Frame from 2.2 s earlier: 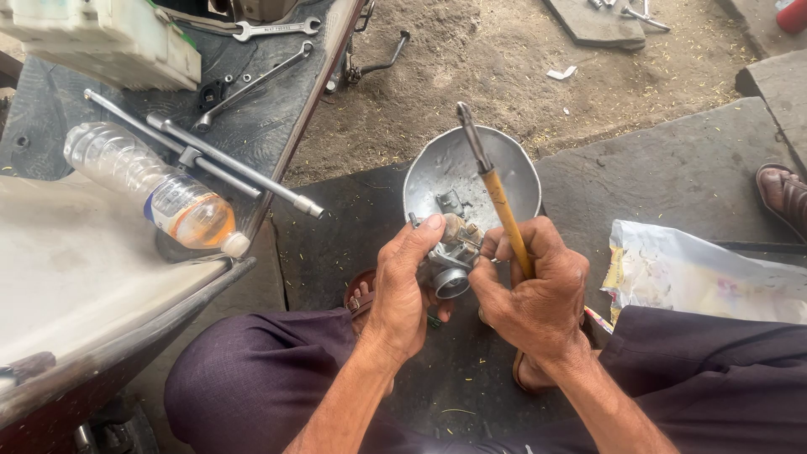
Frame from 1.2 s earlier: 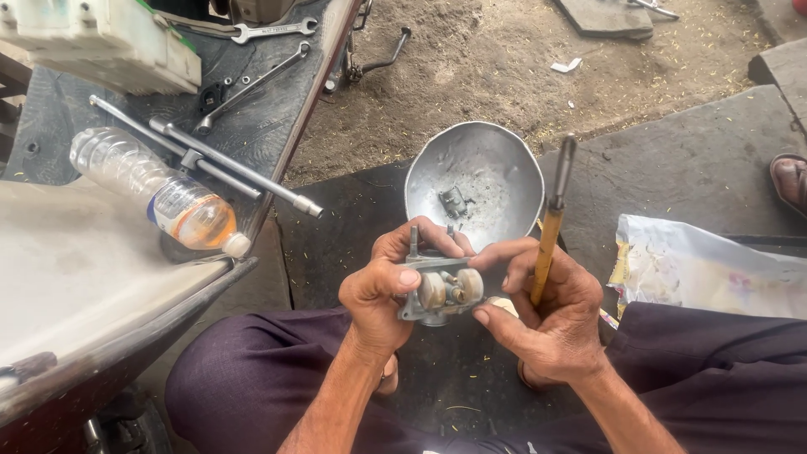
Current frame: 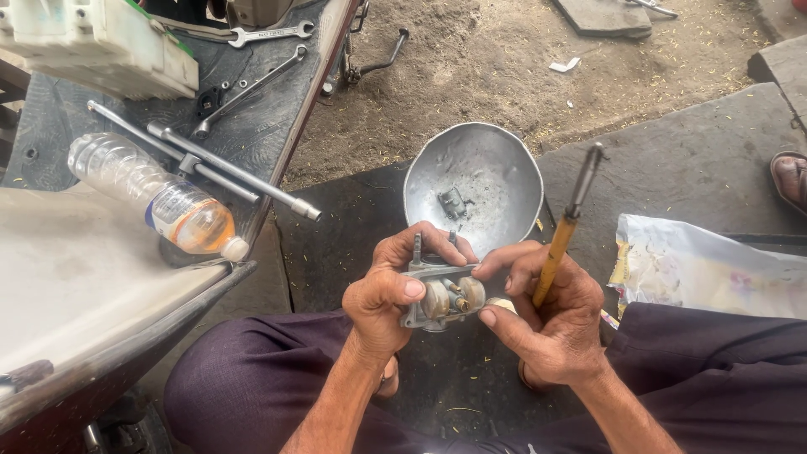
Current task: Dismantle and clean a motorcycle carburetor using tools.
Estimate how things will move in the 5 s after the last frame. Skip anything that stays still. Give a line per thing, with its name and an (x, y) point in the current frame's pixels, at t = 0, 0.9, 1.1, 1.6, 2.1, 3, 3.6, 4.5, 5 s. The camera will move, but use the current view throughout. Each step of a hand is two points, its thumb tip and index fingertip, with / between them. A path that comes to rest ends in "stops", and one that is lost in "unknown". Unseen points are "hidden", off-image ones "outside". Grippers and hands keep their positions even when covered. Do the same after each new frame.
grey metal carburetor: (441, 294) (463, 279) (470, 281) (464, 280) (464, 277) (469, 280) (475, 283) stops
yellow-handled screwdriver: (564, 233) (549, 244) (553, 266) (534, 246) (538, 244) (554, 264) (479, 304) (499, 366) (507, 378)
left hand: (411, 292)/(455, 264) (444, 316)/(457, 254) (446, 316)/(461, 258) (448, 313)/(453, 247) (444, 312)/(448, 237) (438, 283)/(458, 234) (438, 258)/(464, 256) (451, 261)/(469, 261) (442, 257)/(464, 254)
right hand: (488, 312)/(515, 290) (484, 322)/(523, 281) (489, 326)/(531, 251) (486, 327)/(514, 265) (481, 325)/(510, 259) (506, 294)/(537, 290) (501, 295)/(521, 291) (513, 296)/(533, 294) (514, 292)/(535, 286)

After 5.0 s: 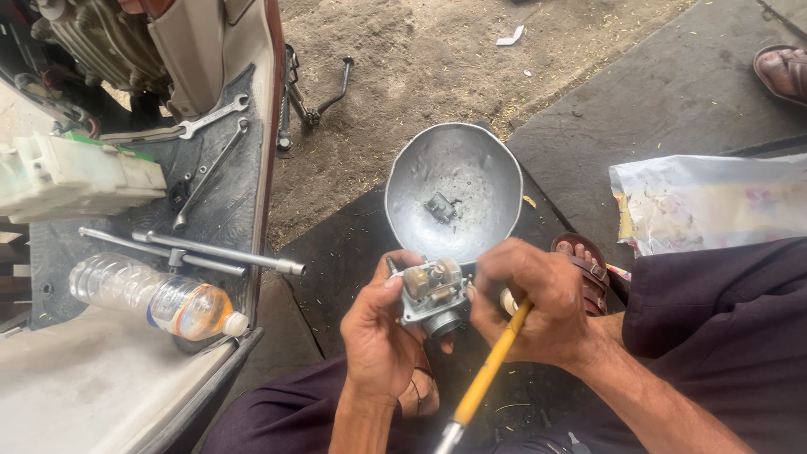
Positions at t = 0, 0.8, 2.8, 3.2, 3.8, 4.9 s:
grey metal carburetor: (434, 295) (372, 289) (337, 305) (332, 309) (328, 303) (410, 261)
yellow-handled screwdriver: (484, 376) (512, 241) hidden (534, 313) hidden (501, 210)
left hand: (393, 276)/(418, 265) (320, 285)/(365, 245) (300, 294)/(318, 284) (291, 298)/(310, 290) (289, 293)/(309, 278) (388, 307)/(356, 216)
right hand: (474, 287)/(486, 279) (495, 305)/(488, 261) unknown

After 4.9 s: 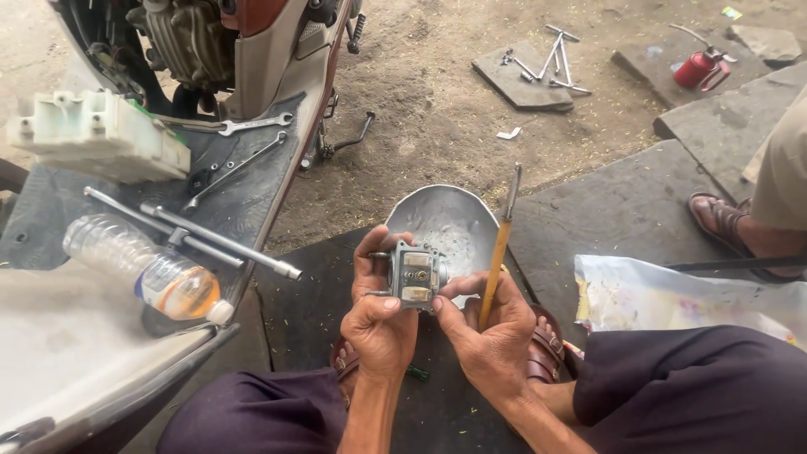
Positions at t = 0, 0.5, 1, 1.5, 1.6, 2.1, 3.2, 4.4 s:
grey metal carburetor: (417, 275) (421, 274) (417, 274) (440, 300) (431, 300) (386, 266) (393, 276) (412, 292)
yellow-handled screwdriver: (499, 250) (513, 251) (473, 261) (494, 274) (478, 274) (450, 313) (442, 326) (481, 264)
left hand: (393, 308)/(379, 227) (406, 305)/(392, 250) (398, 303)/(385, 275) (418, 270)/(424, 247) (409, 253)/(421, 253) (393, 236)/(392, 230) (402, 242)/(403, 234) (409, 243)/(423, 250)
right hand: (439, 303)/(461, 289) (446, 295)/(474, 287) (417, 321)/(450, 283) (432, 328)/(471, 291) (428, 332)/(465, 293) (471, 356)/(475, 318) (464, 369)/(470, 329) (455, 307)/(461, 291)

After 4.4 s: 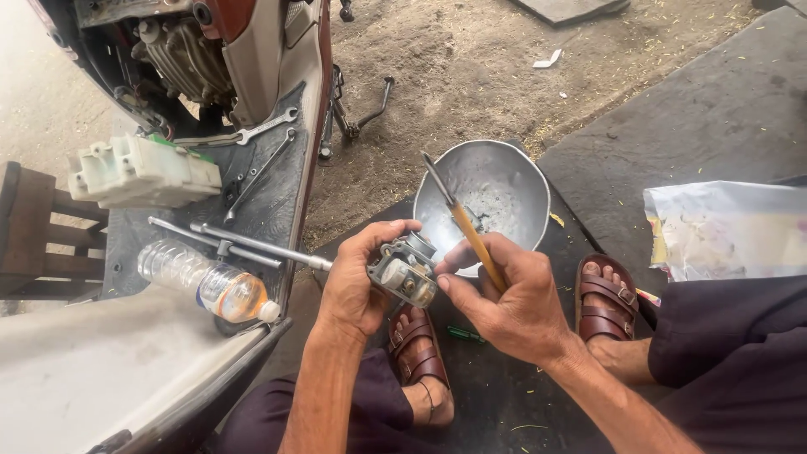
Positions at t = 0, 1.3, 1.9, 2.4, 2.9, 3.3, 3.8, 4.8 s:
grey metal carburetor: (406, 270) (420, 274) (421, 280) (415, 281) (341, 242) (372, 234) (401, 245) (446, 213)
yellow-handled screwdriver: (468, 231) (490, 226) (476, 258) (467, 260) (462, 328) (468, 336) (477, 347) (505, 267)
left hand: (391, 223)/(414, 225) (408, 229)/(427, 232) (414, 231)/(435, 237) (407, 235)/(427, 239) (290, 212)/(338, 207) (317, 222)/(338, 215) (356, 220)/(395, 196) (441, 191)/(445, 182)
right hand: (446, 280)/(451, 263) (458, 286)/(463, 268) (455, 289)/(453, 268) (445, 286)/(441, 270) (467, 336)/(475, 335) (484, 355)/(485, 349) (488, 371)/(493, 359) (504, 284)/(511, 253)

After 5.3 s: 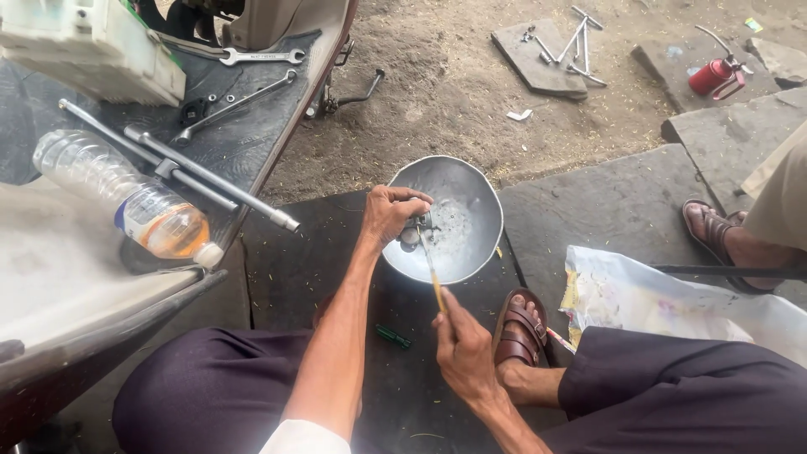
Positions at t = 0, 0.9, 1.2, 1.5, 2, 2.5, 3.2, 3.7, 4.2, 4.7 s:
grey metal carburetor: (414, 227) (415, 228) (417, 227) (418, 231) (413, 221) (433, 220) (443, 224) (453, 224) stops
yellow-handled screwdriver: (439, 294) (438, 295) (447, 298) (454, 299) (410, 323) hidden hidden hidden hidden hidden
left hand: (423, 207)/(427, 202) (423, 208)/(428, 201) (424, 207)/(429, 201) (425, 206)/(431, 200) (404, 189)/(414, 195) (426, 185)/(437, 195) (442, 185)/(452, 193) (449, 186)/(459, 195) stops
right hand: (446, 315)/(452, 285) (449, 314)/(456, 285) (449, 312)/(458, 282) (449, 314)/(454, 283) (413, 332)/(413, 325) (465, 237)/(465, 233) (465, 234)/(464, 231) (473, 234)/(471, 233) (475, 236)/(483, 224) (468, 236)/(471, 227)

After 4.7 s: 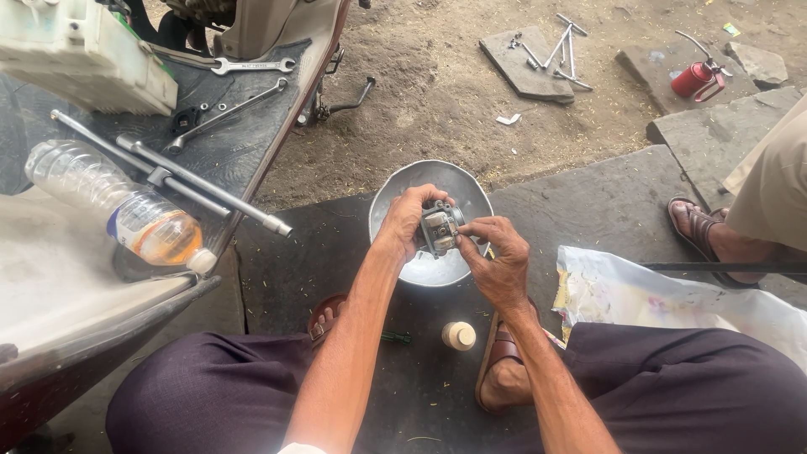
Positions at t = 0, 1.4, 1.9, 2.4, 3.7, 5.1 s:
grey metal carburetor: (440, 228) (429, 230) (420, 226) (421, 216) (431, 213) (468, 213)
left hand: (441, 193)/(450, 200) (439, 208)/(446, 219) (434, 201)/(422, 227) (436, 196)/(412, 222) (426, 175)/(447, 208) (469, 175)/(481, 202)
right hand: (457, 237)/(460, 229) (441, 247)/(465, 228) (440, 260)/(461, 233) (450, 251)/(469, 238) (450, 230)/(459, 221) (487, 222)/(492, 218)

